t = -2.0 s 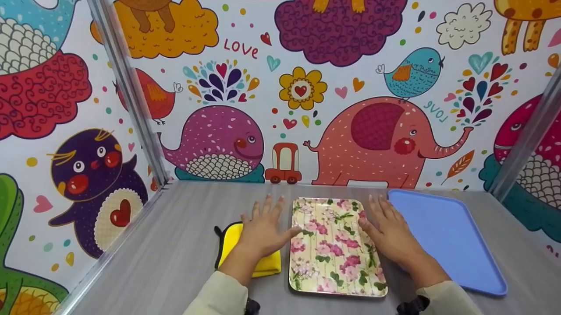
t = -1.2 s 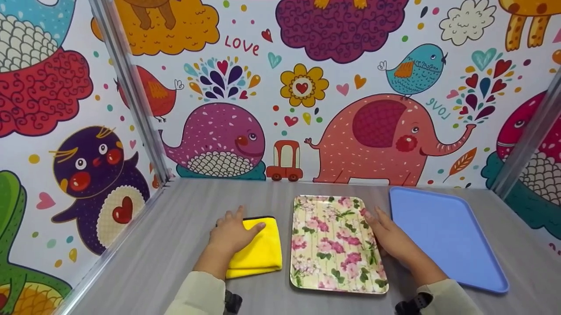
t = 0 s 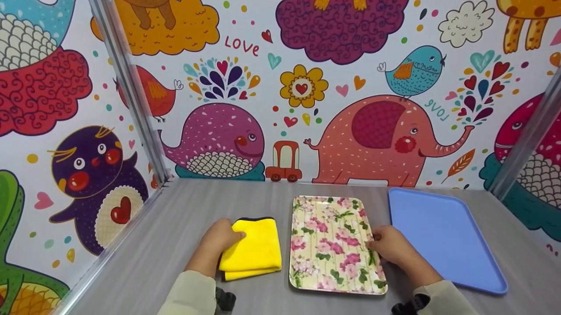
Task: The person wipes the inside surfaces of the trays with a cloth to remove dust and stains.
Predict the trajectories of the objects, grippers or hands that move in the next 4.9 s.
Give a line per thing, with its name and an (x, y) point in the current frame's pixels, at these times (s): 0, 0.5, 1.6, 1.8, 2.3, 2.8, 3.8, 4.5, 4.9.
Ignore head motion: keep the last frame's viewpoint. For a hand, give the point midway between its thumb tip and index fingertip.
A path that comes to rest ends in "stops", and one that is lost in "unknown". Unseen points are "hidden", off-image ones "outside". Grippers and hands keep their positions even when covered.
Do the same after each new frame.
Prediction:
yellow cloth with black trim: (251, 249) (251, 247) (256, 246) (256, 245) (261, 236) (268, 218) (289, 219) stops
floral patterned tray: (336, 243) (336, 243) (338, 239) (338, 239) (337, 234) (331, 231) (334, 225) stops
left hand: (237, 234) (238, 228) (244, 231) (243, 230) (249, 222) (261, 204) (307, 236) (309, 238) (311, 239)
right hand: (368, 249) (370, 248) (365, 238) (365, 238) (365, 231) (362, 229) (365, 224) stops

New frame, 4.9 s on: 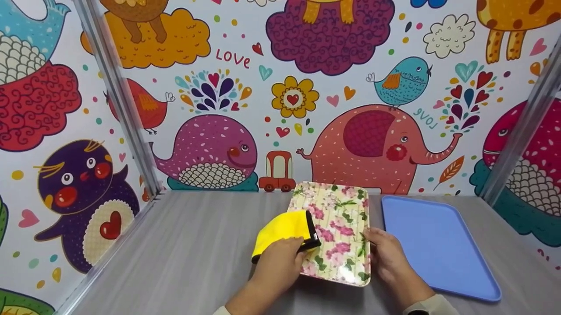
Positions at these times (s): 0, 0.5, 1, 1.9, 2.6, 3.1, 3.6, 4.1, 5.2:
yellow cloth with black trim: (287, 230) (297, 232) (315, 232) (330, 241) (326, 240) (312, 233) (306, 228) (303, 223) (313, 217)
left hand: (305, 251) (321, 253) (340, 260) (351, 270) (332, 272) (319, 262) (315, 263) (305, 245) (321, 234)

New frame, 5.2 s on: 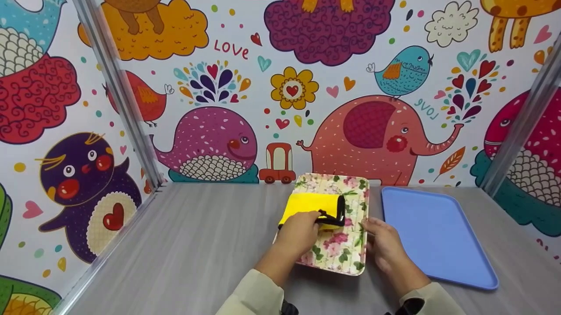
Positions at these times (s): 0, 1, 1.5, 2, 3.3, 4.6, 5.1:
yellow cloth with black trim: (312, 208) (328, 208) (328, 210) (322, 204) (301, 190) (312, 191) (323, 192)
left hand: (320, 225) (341, 227) (343, 240) (329, 233) (305, 214) (318, 206) (330, 211)

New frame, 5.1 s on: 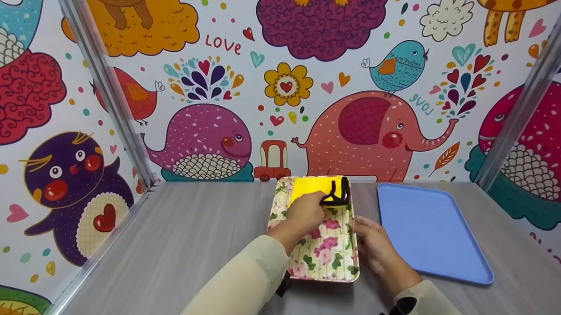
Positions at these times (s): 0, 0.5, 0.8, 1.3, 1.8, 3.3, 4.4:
yellow cloth with black trim: (319, 190) (324, 194) (321, 193) (308, 191) (297, 190) (302, 194) (321, 199)
left hand: (326, 208) (330, 219) (325, 221) (314, 222) (303, 219) (315, 216) (333, 228)

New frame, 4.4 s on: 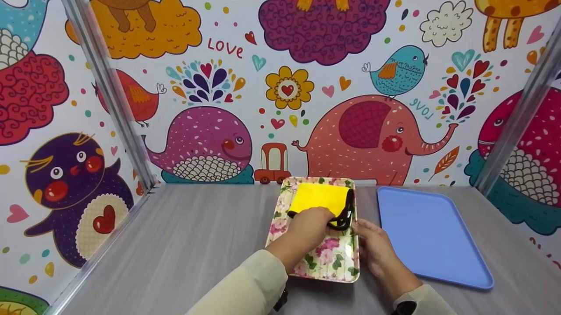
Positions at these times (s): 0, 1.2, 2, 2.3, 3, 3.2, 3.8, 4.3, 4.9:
yellow cloth with black trim: (322, 202) (310, 198) (302, 198) (302, 197) (303, 199) (305, 198) (311, 198) (317, 201) (322, 204)
left hand: (333, 231) (315, 223) (309, 225) (308, 223) (314, 222) (317, 220) (324, 219) (327, 222) (331, 232)

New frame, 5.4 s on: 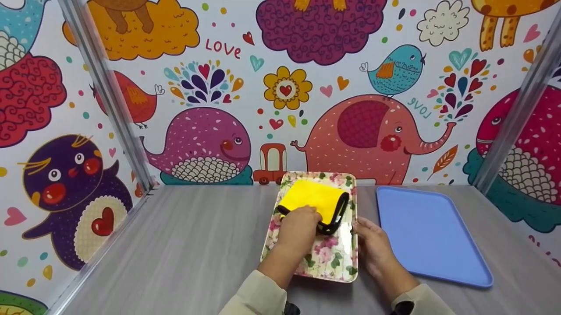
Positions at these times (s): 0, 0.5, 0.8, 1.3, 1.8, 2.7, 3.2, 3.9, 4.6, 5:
yellow cloth with black trim: (313, 202) (301, 199) (296, 198) (288, 200) (295, 202) (310, 206) (318, 208) (323, 211) (313, 207) (306, 205)
left hand: (319, 229) (308, 226) (302, 224) (297, 224) (306, 226) (321, 228) (328, 236) (328, 239) (317, 235) (310, 231)

